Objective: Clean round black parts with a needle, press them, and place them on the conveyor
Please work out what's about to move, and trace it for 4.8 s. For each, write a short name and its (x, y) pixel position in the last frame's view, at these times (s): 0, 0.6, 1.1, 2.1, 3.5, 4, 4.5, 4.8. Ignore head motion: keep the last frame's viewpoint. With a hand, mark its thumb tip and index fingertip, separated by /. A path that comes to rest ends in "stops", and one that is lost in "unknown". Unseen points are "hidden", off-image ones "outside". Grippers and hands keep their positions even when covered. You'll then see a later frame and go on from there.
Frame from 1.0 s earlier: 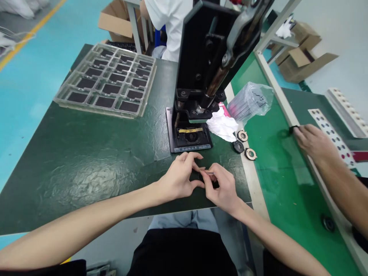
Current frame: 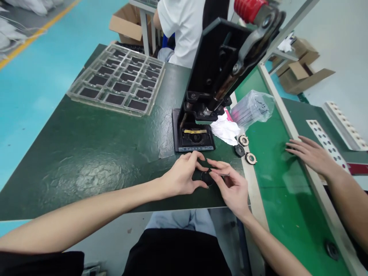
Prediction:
red-handled press lever: (250, 8) (250, 8) (250, 8) (250, 8) (250, 8) (235, 111) outside outside
thin needle tool: (216, 169) (228, 166) (230, 174) (220, 170) outside hidden hidden hidden
round black part: (205, 177) (208, 178) (209, 177) (209, 178) (194, 136) stops
left hand: (207, 189)/(203, 163) (207, 188)/(200, 166) (205, 186)/(204, 167) (207, 187)/(206, 170) (192, 144)/(185, 127) (193, 144)/(172, 127) (192, 143)/(170, 126) (191, 142)/(170, 125)
right hand: (212, 172)/(213, 176) (220, 165)/(217, 169) (229, 178)/(224, 171) (218, 170)/(214, 172) unknown

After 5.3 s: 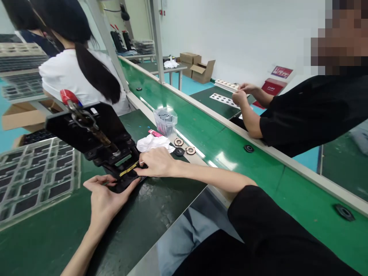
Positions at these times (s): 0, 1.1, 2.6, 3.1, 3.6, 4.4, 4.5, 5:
thin needle tool: hidden hidden (176, 173) (160, 160) (140, 164) (167, 177) (168, 178) (166, 180)
round black part: hidden (206, 125) (219, 122) stops
round black part: (190, 150) (190, 150) (167, 185) (161, 194) (163, 192) (161, 194) stops
left hand: (137, 179)/(104, 182) (138, 180)/(110, 183) (163, 202)/(159, 184) (168, 202)/(160, 184) (168, 200)/(161, 187) (164, 200)/(159, 189) stops
right hand: (133, 172)/(142, 166) (205, 133)/(205, 134) (168, 176)/(171, 182) (157, 160)/(156, 166) (136, 166)/(136, 169) (159, 180)/(163, 183) (161, 182)/(164, 186) (161, 184)/(164, 188)

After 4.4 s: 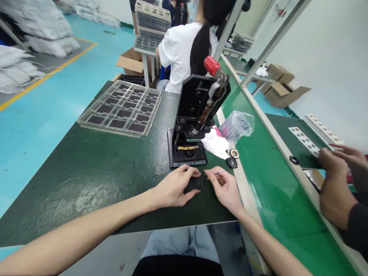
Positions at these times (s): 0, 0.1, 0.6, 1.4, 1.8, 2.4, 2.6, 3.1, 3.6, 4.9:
thin needle tool: (214, 174) (212, 175) (209, 175) (206, 175) (204, 173) (230, 160) (217, 167) (207, 171) (206, 174) (224, 162)
left hand: (197, 190)/(199, 177) (197, 190)/(199, 178) (198, 190)/(198, 178) (198, 190)/(196, 177) (196, 191)/(193, 177) (196, 190)/(192, 177) (197, 190)/(192, 177) (198, 191)/(193, 177) (197, 191)/(193, 177) (197, 191)/(192, 172)
right hand: (207, 171)/(205, 175) (205, 174)/(203, 178) (204, 175)/(202, 180) (202, 175)/(202, 181) (201, 174)/(201, 181) (224, 164)/(228, 150) (216, 174)/(213, 162) (204, 169)/(203, 175) (202, 174)/(203, 180) (223, 160)/(217, 166)

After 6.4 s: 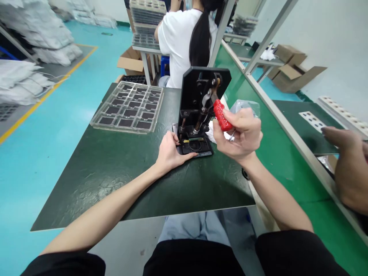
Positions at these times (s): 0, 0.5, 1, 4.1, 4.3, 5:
red-handled press lever: (223, 117) (211, 54) stops
thin needle tool: (239, 62) (232, 51) hidden (204, 151) (202, 155) (199, 140)
round black part: (195, 145) (195, 145) (192, 141) (302, 143) stops
round black part: (245, 174) (245, 174) (245, 174) (199, 177) (201, 179) (208, 184)
left hand: (195, 154)/(176, 143) (193, 154)/(176, 143) (195, 153)/(183, 153) (204, 181)/(205, 171) (208, 188)/(209, 177) (210, 194)/(209, 176)
right hand: (209, 127)/(215, 119) (240, 53)/(233, 83) (186, 142)/(198, 141) (208, 151)/(202, 153) (198, 153)/(193, 154) (194, 138)/(197, 145)

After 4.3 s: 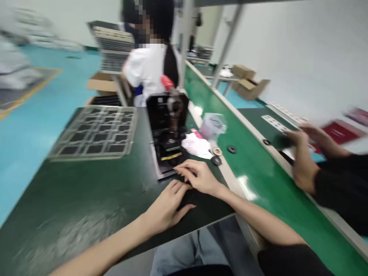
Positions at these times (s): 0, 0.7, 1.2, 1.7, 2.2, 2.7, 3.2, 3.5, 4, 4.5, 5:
thin needle tool: (181, 170) (177, 155) (176, 156) (187, 151) (202, 181) (201, 187) (198, 192) (193, 197) (218, 169) (207, 183) (202, 186)
round black part: (184, 195) (194, 198) (194, 197) (191, 199) (189, 200) (185, 200) (189, 201) (187, 202) (189, 196) (189, 194) (194, 197)
left hand: (192, 204)/(192, 192) (196, 209)/(192, 191) (196, 211)/(193, 190) (194, 208)/(191, 190) (194, 215)/(196, 186) (189, 212)/(190, 183) (190, 209)/(190, 185) (189, 208)/(188, 184) (191, 207)/(185, 187) (188, 208)/(193, 181) (200, 211)/(190, 188)
right hand: (176, 169)/(172, 172) (171, 155)/(176, 160) (171, 156)/(171, 157) (184, 150)/(189, 158) (200, 182)/(203, 189) (198, 188)/(200, 194) (195, 193)/(194, 198) (194, 195)/(194, 203) (212, 173)/(210, 178) (209, 184)/(203, 180) (198, 186)/(203, 191)

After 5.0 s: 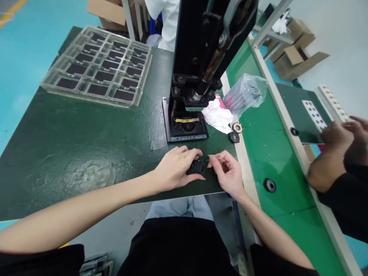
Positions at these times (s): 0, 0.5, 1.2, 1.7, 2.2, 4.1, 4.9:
thin needle tool: (214, 159) (210, 160) (286, 169) (281, 205) (254, 173) hidden hidden
round black part: (198, 166) (198, 165) (196, 165) (197, 164) (189, 141) (187, 125) (187, 125)
round black part: (270, 185) (270, 185) (273, 197) (275, 201) (247, 166) (247, 173) (247, 173)
left hand: (204, 181)/(200, 158) (203, 179)/(200, 159) (201, 175)/(196, 160) (202, 172)/(195, 157) (196, 147)/(185, 133) (185, 137)/(162, 124) (184, 135)/(161, 124)
right hand: (210, 157)/(212, 164) (206, 161)/(205, 165) (285, 173)/(270, 174) (273, 201)/(264, 205) (250, 161)/(242, 165) unknown

